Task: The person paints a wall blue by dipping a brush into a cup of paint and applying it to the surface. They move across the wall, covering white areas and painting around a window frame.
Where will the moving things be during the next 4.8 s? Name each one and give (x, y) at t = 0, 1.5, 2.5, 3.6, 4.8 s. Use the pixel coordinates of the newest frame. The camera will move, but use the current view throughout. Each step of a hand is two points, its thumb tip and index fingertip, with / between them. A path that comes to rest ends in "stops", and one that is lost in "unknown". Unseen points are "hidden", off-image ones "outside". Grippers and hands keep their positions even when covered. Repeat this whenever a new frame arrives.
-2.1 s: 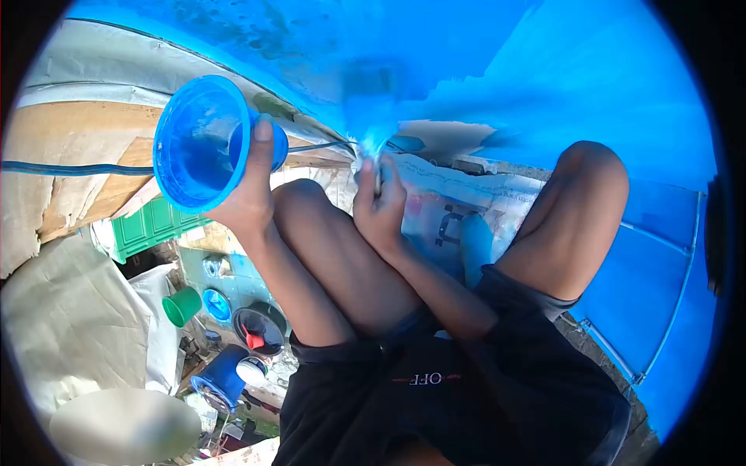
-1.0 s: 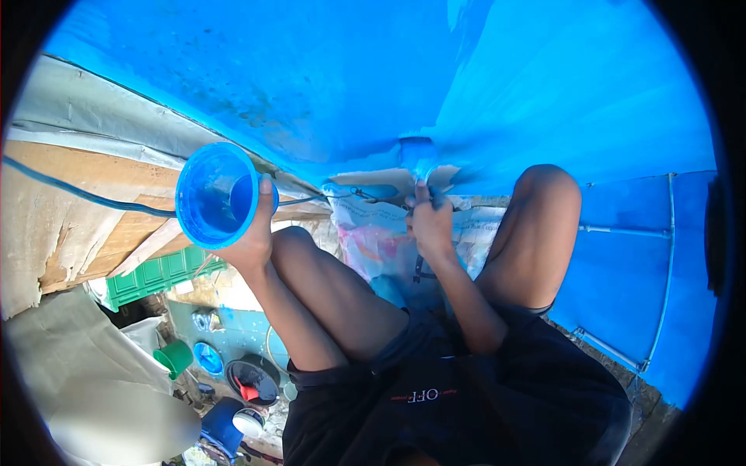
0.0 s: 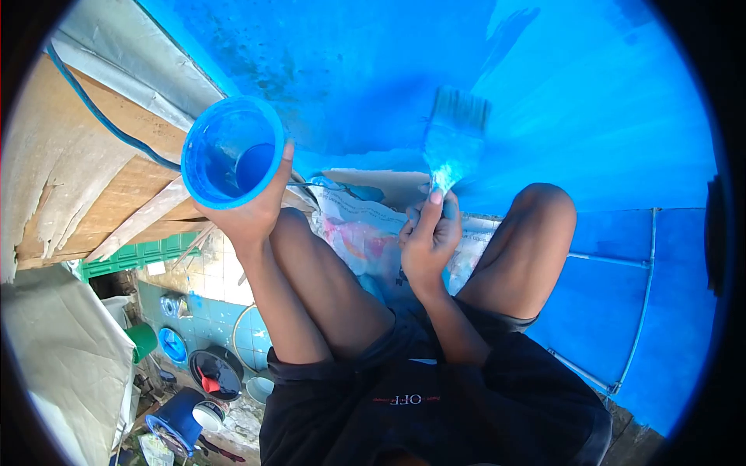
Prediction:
blue plastic paint cup: (234, 153) (243, 145) (244, 147) (245, 146) (257, 140)
wide paintbrush with red-tipped handle: (452, 149) (436, 178) (569, 85) (538, 90) (562, 72)
blue-painted electrical cable: (105, 120) (117, 85) (125, 107) (126, 111) (138, 8)
left hand: (287, 145)/(227, 122) (297, 140)/(230, 118) (301, 143)/(236, 121) (300, 138)/(238, 118) (307, 144)/(237, 118)
right hand: (431, 187)/(413, 192) (437, 202)/(440, 199) (555, 157)/(565, 141) (519, 146)/(541, 139) (588, 152)/(592, 122)

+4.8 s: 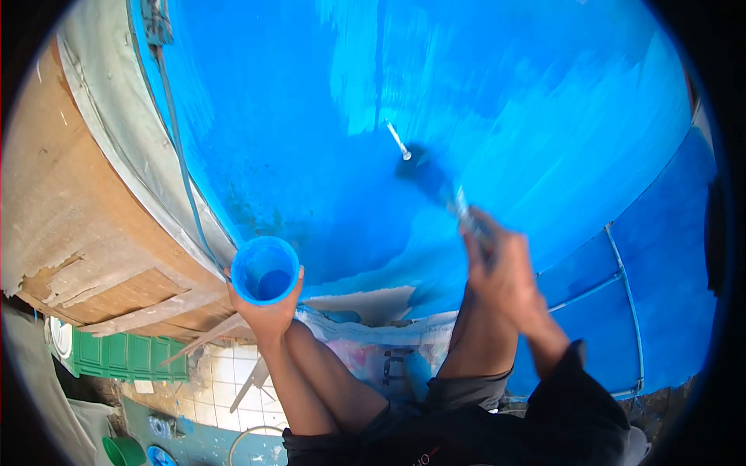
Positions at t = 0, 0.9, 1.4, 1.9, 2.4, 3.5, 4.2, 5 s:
wide paintbrush with red-tipped handle: (441, 190) (429, 252) (488, 59) (373, 243) (375, 265) (390, 171) (488, 33) outside
blue-painted electrical cable: (181, 157) (200, 159) (211, 178) (208, 214) (204, 239) (186, 181) (220, 158) (214, 157)
right hand: (468, 231)/(470, 210) (446, 295)/(443, 283) (557, 123)/(549, 89) (393, 286)/(388, 279) (381, 289)/(378, 296) (391, 215)/(374, 217) (537, 59)/(532, 39) outside

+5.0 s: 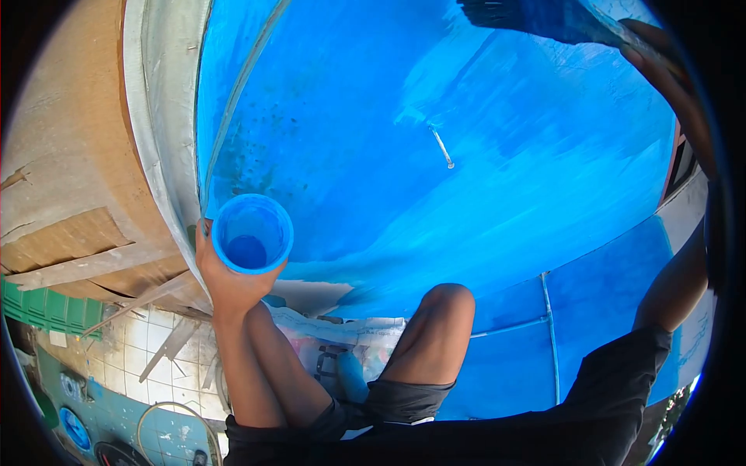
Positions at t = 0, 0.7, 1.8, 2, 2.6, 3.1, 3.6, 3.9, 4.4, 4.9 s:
blue plastic paint cup: (252, 234) (252, 238) (249, 244) (247, 245) (257, 241) (249, 245) (243, 246) (236, 250) (236, 243) (263, 234)
wide paintbrush with red-tipped handle: (571, 21) (396, 200) (415, 218) (426, 237) (484, 139) (490, 179) (512, 172) (586, 166) (538, 159) (402, 258)
blue-painted electrical cable: (234, 93) (208, 104) (169, 109) (157, 103) (190, 112) (173, 99) (157, 70) (142, 78) (131, 91) (172, 115)
left hand: (283, 245)/(240, 215) (285, 253)/(248, 222) (285, 257)/(236, 216) (281, 255)/(232, 219) (294, 251)/(251, 218) (288, 255)/(244, 222) (282, 255)/(236, 223) (275, 258)/(221, 223) (274, 254)/(220, 218) (302, 251)/(261, 212)
right hand: (621, 73)/(617, 42) (394, 267)/(410, 240) (381, 250)/(398, 236) (400, 277)/(401, 262) (515, 180)/(517, 159) (490, 231)/(496, 215) (520, 217)/(517, 202) (566, 200)/(572, 188) (558, 210)/(565, 194) (441, 300)/(426, 291)

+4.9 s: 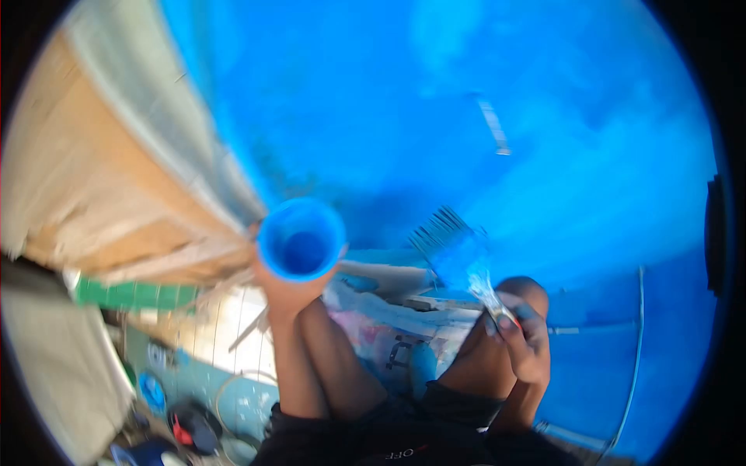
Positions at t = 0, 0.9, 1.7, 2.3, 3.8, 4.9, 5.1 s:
blue plastic paint cup: (301, 239) (320, 249) (346, 270) (338, 272) (290, 246) (286, 244) (282, 245)
wide paintbrush with red-tipped handle: (464, 263) (454, 301) (365, 274) (404, 253) hidden hidden (427, 260)
blue-painted electrical cable: (185, 142) (270, 167) (342, 157) (320, 172) (257, 91) (271, 85) (261, 102)
left hand: (345, 254)/(297, 216) (342, 268)/(310, 233) (365, 292)/(329, 238) (365, 294)/(326, 240) (320, 256)/(277, 230) (318, 254)/(273, 229) (318, 259)/(271, 234)
right hand: (502, 321)/(490, 304) (523, 316)/(506, 302) (390, 275)/(398, 260) (497, 221)/(472, 220) unknown

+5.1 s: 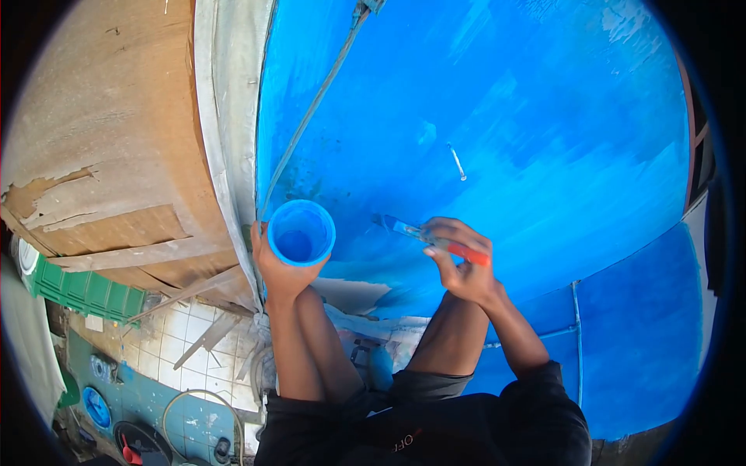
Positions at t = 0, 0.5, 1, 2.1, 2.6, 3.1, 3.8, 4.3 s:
wide paintbrush with red-tipped handle: (420, 234) (450, 146) (432, 193) (388, 246) (417, 245) (420, 231) (443, 212) (417, 217)
blue-painted electrical cable: (305, 120) (306, 117) (300, 127) (255, 152) (256, 147) (241, 168) (243, 157) (250, 146)
right hand: (425, 246)/(430, 236) (465, 156)/(459, 153) (423, 245)/(429, 237) (395, 274)/(392, 266) (419, 288)/(418, 284) (424, 243)/(423, 235) (439, 259)/(439, 253) (410, 259)/(413, 259)

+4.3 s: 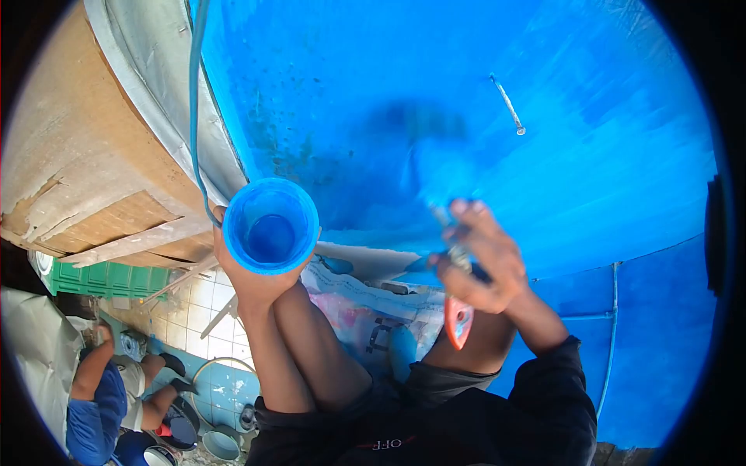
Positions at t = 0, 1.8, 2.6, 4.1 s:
blue plastic paint cup: (270, 226) hidden (297, 218) (329, 206)
wide paintbrush with red-tipped handle: (443, 192) hidden hidden (494, 206)
blue-painted electrical cable: (194, 111) hidden (252, 95) (295, 151)

